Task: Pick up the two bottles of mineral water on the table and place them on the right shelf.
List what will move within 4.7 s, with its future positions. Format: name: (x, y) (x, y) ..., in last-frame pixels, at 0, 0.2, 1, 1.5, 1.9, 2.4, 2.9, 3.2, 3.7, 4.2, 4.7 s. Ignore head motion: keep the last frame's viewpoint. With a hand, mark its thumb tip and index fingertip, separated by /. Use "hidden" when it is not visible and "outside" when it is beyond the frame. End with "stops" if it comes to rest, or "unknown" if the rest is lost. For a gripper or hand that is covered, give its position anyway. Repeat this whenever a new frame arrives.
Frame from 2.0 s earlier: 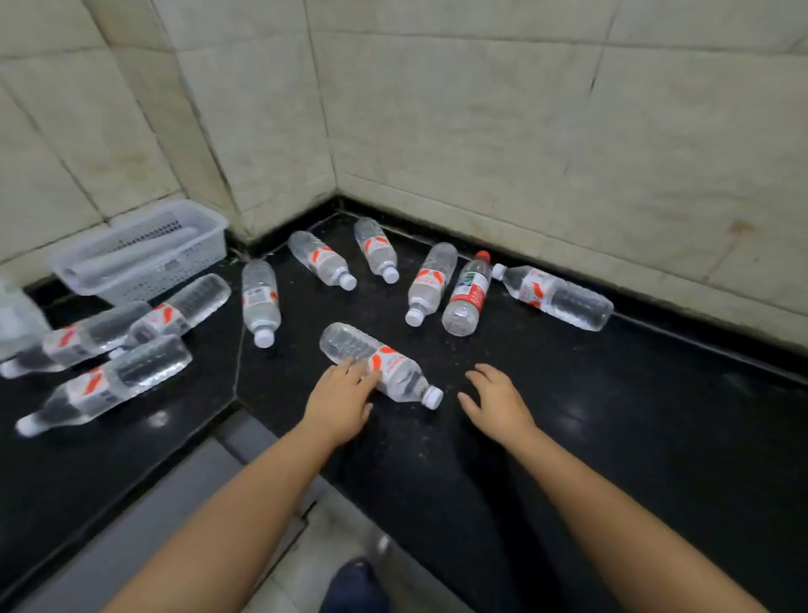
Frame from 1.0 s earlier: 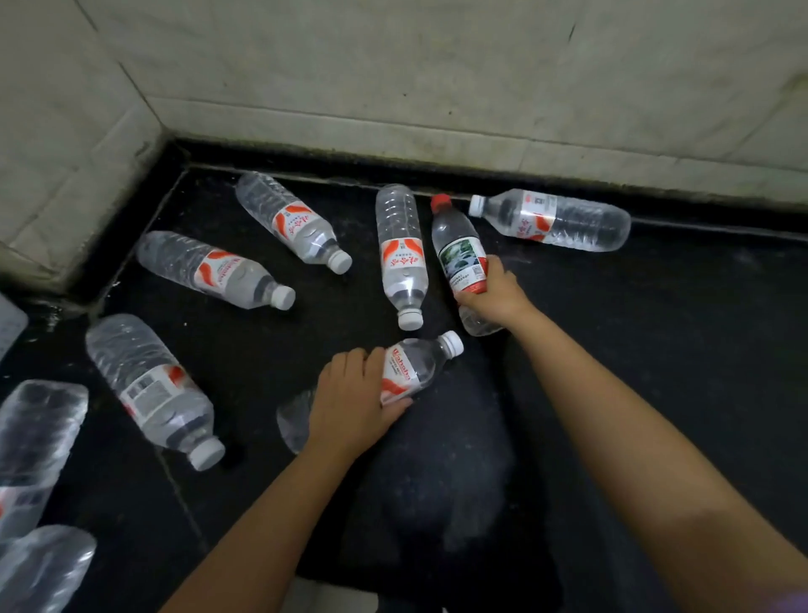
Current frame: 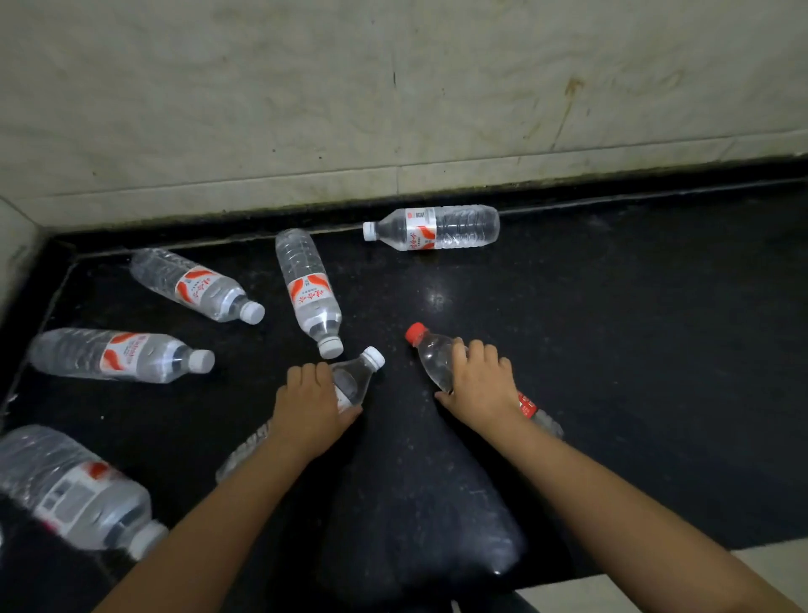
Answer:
white-capped water bottle: (300, 415) (303, 414) outside outside outside outside outside outside outside outside outside
red-capped water bottle: (482, 383) (483, 386) outside outside outside outside outside outside outside outside outside
left hand: (359, 399)/(323, 360) (364, 391)/(337, 345) outside outside outside outside outside outside outside outside outside
right hand: (433, 386)/(456, 330) (435, 386)/(453, 330) outside outside unknown

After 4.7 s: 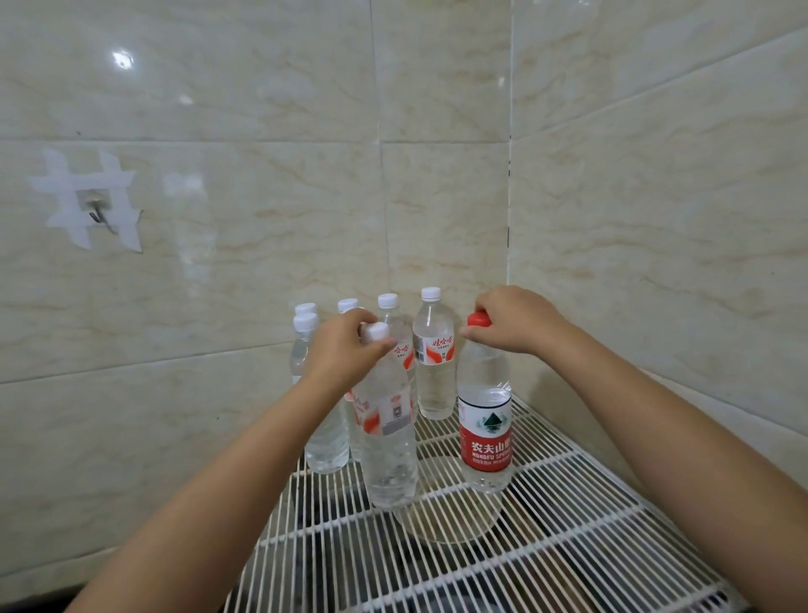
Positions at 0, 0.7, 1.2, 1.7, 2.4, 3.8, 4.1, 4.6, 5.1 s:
white-capped water bottle: (385, 417) (394, 412) (405, 378) (405, 372) (413, 366) hidden hidden hidden hidden
red-capped water bottle: (485, 404) (478, 397) (444, 369) (442, 368) (458, 358) hidden hidden hidden hidden
left hand: (392, 335)/(373, 316) (413, 327)/(398, 305) (414, 309)/(406, 314) (393, 311)/(385, 305) (274, 448)/(261, 414) unknown
right hand: (460, 329)/(480, 325) (462, 325)/(470, 319) (428, 312)/(431, 304) (429, 312)/(428, 289) (393, 376)/(392, 343) unknown

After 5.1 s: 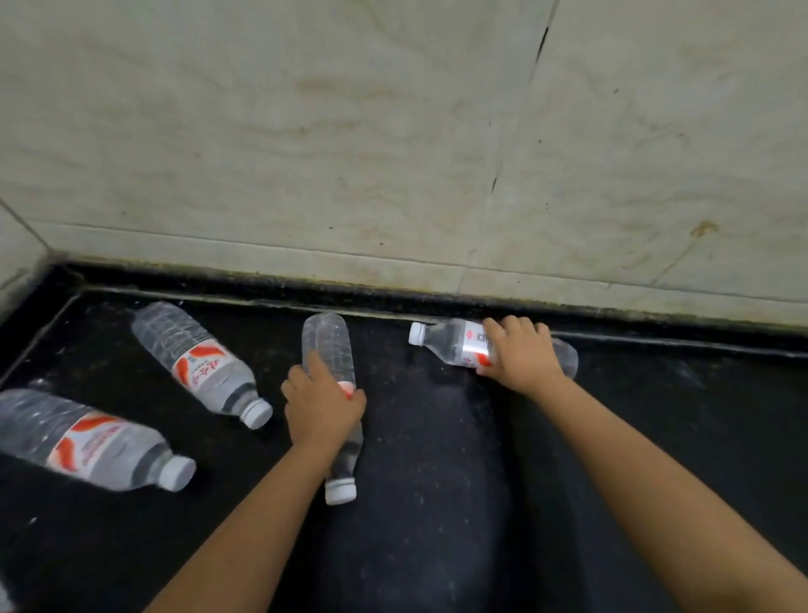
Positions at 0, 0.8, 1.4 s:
white-capped water bottle: (332, 404) outside outside
white-capped water bottle: (495, 349) outside outside
left hand: (359, 390)/(309, 350) outside outside
right hand: (473, 362)/(487, 319) outside outside

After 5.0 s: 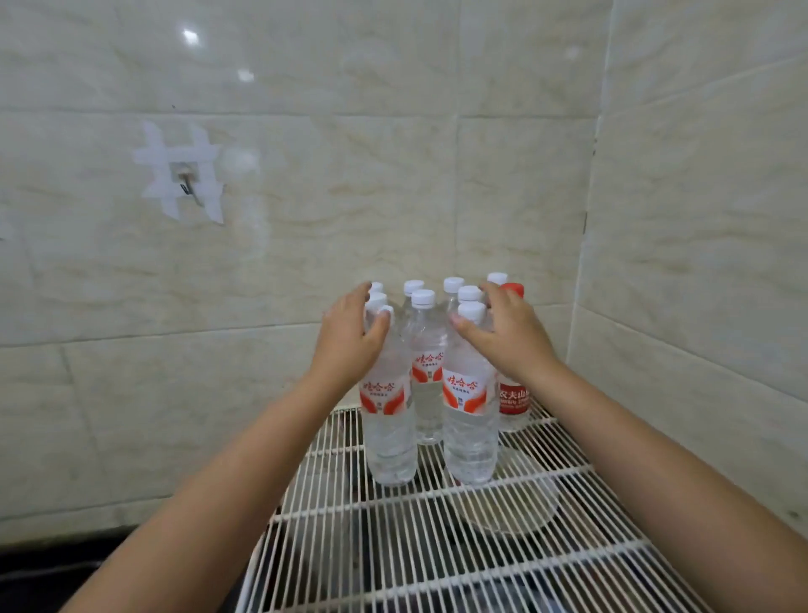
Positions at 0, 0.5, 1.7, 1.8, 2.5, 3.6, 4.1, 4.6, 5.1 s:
white-capped water bottle: (470, 396) (458, 395) (440, 393) (439, 391) hidden hidden hidden hidden hidden
left hand: (384, 306)/(367, 278) (392, 326)/(389, 302) (395, 324)/(388, 288) (376, 331)/(366, 287) unknown
right hand: (449, 311)/(470, 286) (441, 324)/(453, 332) (426, 315)/(439, 283) (425, 327)/(445, 285) outside unknown

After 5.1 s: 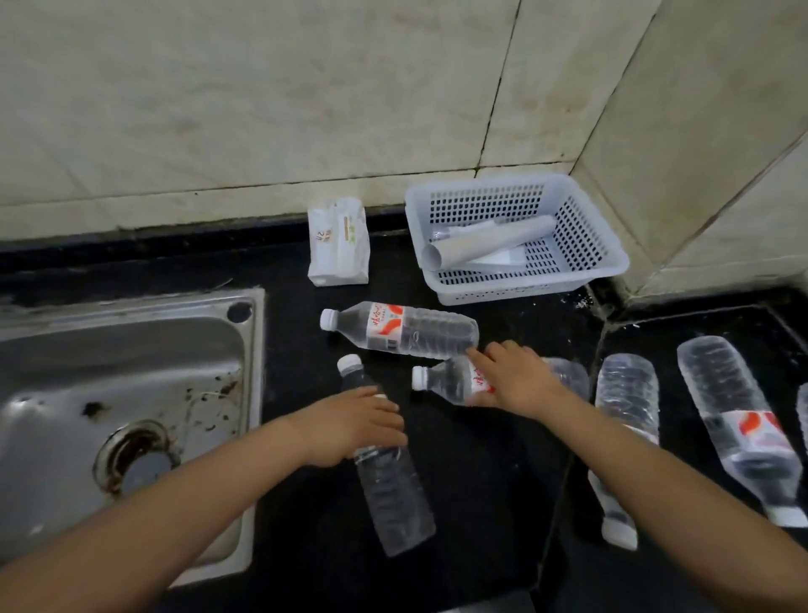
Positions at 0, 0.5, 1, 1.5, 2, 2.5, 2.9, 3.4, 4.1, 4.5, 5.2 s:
white-capped water bottle: (384, 455) (334, 469) (328, 471) (335, 468) outside hidden hidden hidden hidden hidden hidden
white-capped water bottle: (501, 380) (475, 424) (483, 430) (478, 453) hidden hidden hidden hidden hidden hidden hidden
left hand: (364, 446)/(410, 436) (348, 433)/(335, 409) (350, 427)/(305, 382) (357, 430)/(336, 370) unknown
right hand: (461, 396)/(466, 342) (425, 451)/(464, 386) (458, 396)/(475, 364) (429, 454)/(472, 417) unknown

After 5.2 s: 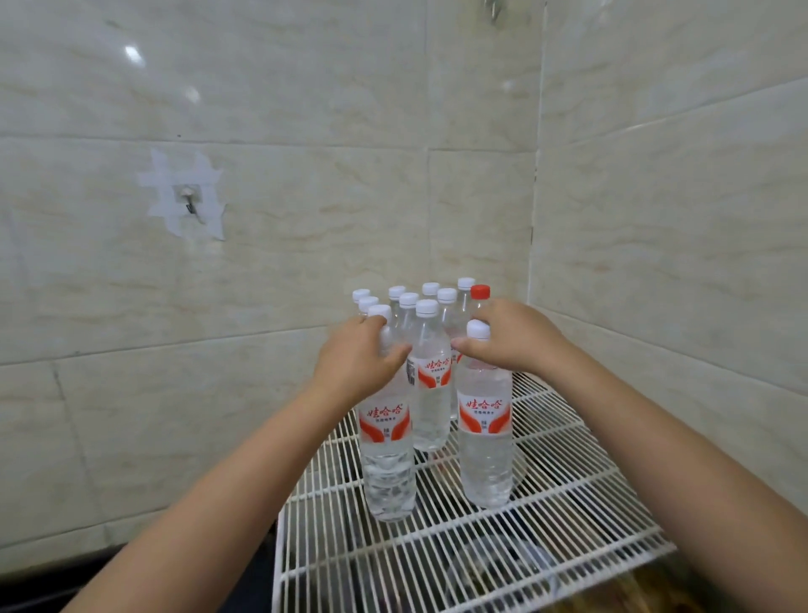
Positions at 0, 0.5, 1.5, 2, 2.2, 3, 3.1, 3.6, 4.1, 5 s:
white-capped water bottle: (385, 423) (467, 404) (466, 375) (467, 374) (467, 374) (467, 374) (467, 374) hidden hidden hidden
white-capped water bottle: (485, 417) (531, 393) (508, 361) (512, 365) (514, 362) (524, 377) hidden hidden hidden hidden
left hand: (408, 336)/(387, 316) (480, 315)/(464, 310) (462, 316)/(459, 309) (435, 320)/(436, 291) (419, 346)/(412, 302) (112, 539)/(110, 486) outside unknown
right hand: (451, 339)/(472, 344) (519, 322)/(521, 312) (494, 308)/(485, 287) (505, 318)/(496, 288) (497, 310)/(499, 287) (199, 541)/(212, 508) outside unknown

